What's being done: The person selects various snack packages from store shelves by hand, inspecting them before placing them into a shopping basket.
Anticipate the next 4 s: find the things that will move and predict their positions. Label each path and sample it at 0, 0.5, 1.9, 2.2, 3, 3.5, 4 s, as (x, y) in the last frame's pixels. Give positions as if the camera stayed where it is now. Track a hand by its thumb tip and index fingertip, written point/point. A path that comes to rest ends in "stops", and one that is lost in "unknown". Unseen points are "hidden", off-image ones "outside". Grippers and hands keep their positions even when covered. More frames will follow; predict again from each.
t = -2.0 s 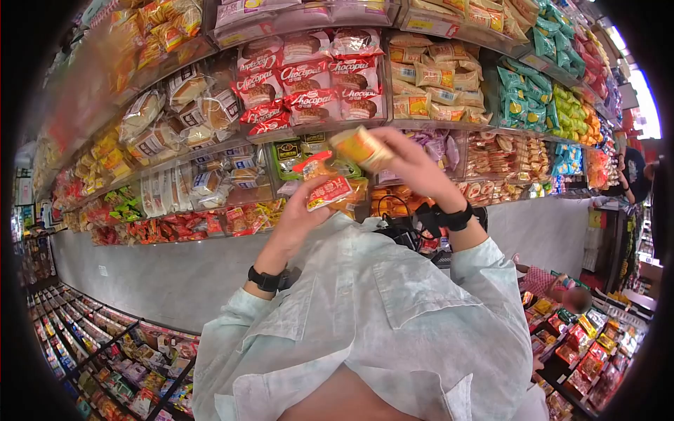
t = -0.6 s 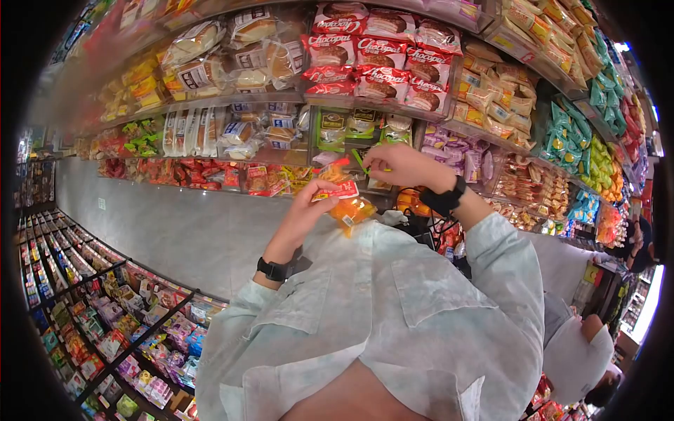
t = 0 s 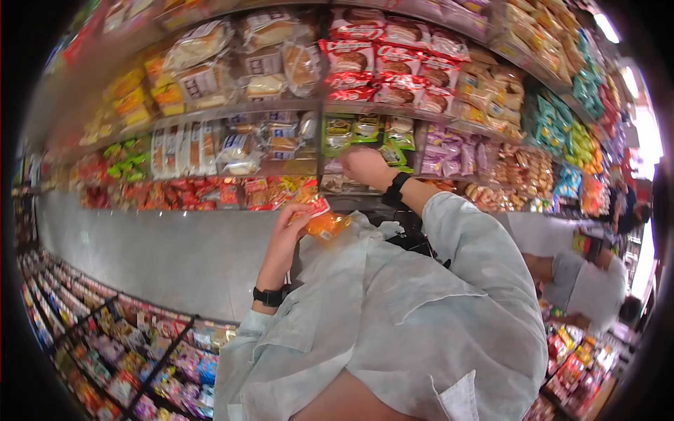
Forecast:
red and orange snack packets: (323, 220) (341, 197) (415, 211) (394, 213) (311, 237) (323, 224) (332, 221)
small purple snack packet: (335, 165) (402, 152) (456, 154) (443, 152) hidden hidden hidden
green and black snack packet: hidden (381, 159) (381, 159) (381, 159) (388, 156) (390, 146) (345, 135)
left hand: (306, 215)/(310, 210) (330, 189)/(335, 185) (406, 212)/(406, 206) (381, 217)/(384, 209) (293, 234)/(298, 226) (307, 223)/(311, 216) (315, 224)/(318, 215)
right hand: (346, 168)/(345, 164) (409, 167)/(417, 163) (451, 162)/(449, 154) (429, 176)/(424, 168) (394, 169)/(391, 158) (395, 143)/(398, 137) (365, 147)/(365, 140)

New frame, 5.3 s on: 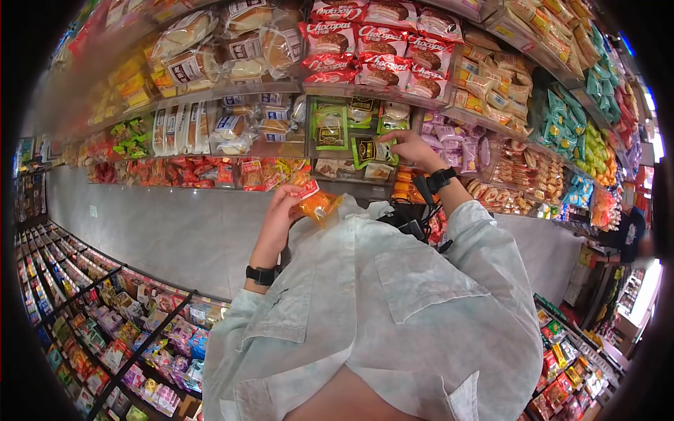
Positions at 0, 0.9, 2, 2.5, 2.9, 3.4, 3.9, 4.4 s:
red and orange snack packets: (315, 201) (309, 197) (309, 202) (309, 203) (314, 212) (336, 222) (384, 209) (408, 213)
green and black snack packet: (374, 151) (362, 129) (362, 138) stops
round white cake in clear wrapper: hidden hidden hidden (369, 159) (355, 181) (338, 206) (385, 190) (414, 181)
left hand: (296, 198)/(301, 191) (293, 197)/(296, 190) (291, 199)/(294, 192) (291, 200)/(296, 192) (301, 205)/(308, 199) (327, 213)/(330, 191) (371, 191)/(369, 181) (390, 198)/(394, 194)
right hand: (390, 152)/(381, 140) (370, 134)/(377, 122) (393, 120)/(393, 109) (376, 161)/(375, 149) (361, 185)/(365, 173) (346, 203)/(344, 185) (406, 196)/(397, 174) (434, 189)/(427, 170)

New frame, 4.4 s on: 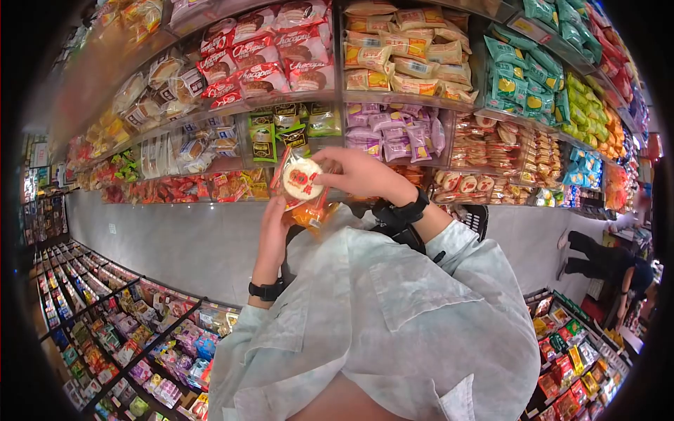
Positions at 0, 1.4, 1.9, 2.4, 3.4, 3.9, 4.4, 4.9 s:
red and orange snack packets: (307, 212) (217, 290) (234, 286) (314, 290) (346, 220) (348, 214) (346, 241) (318, 267)
round white cake in clear wrapper: (302, 178) (205, 277) (228, 276) (306, 268) (482, 167) (483, 135) hidden hidden
left hand: (279, 198)/(293, 194) (206, 287)/(210, 282) (221, 277)/(227, 274) (296, 279)/(301, 274) (333, 212)/(339, 208) (335, 210)/(339, 205) (335, 241)/(338, 236) (313, 274)/(314, 262)
right hand: (318, 183)/(313, 164) (205, 283)/(201, 269) (230, 284)/(226, 267) (313, 284)/(311, 254) (484, 177)/(486, 166) (476, 140)/(475, 131) (462, 140)/(467, 126) (385, 198)/(382, 187)

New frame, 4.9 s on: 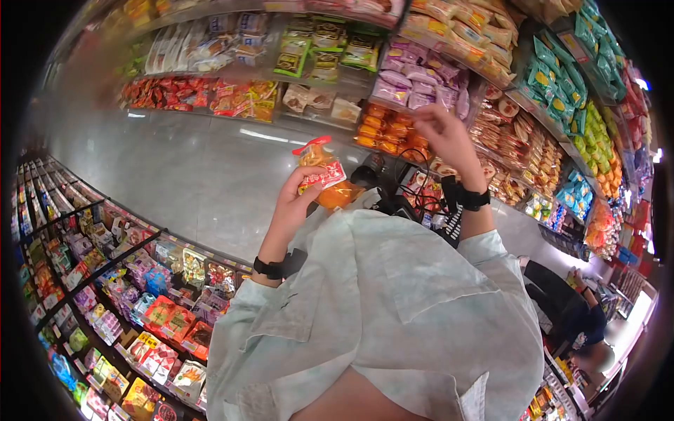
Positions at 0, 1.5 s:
red and orange snack packets: (327, 179) (186, 129)
left hand: (320, 185)/(324, 173) (181, 131)/(194, 123)
right hand: (420, 126)/(418, 116) (187, 115)/(180, 100)

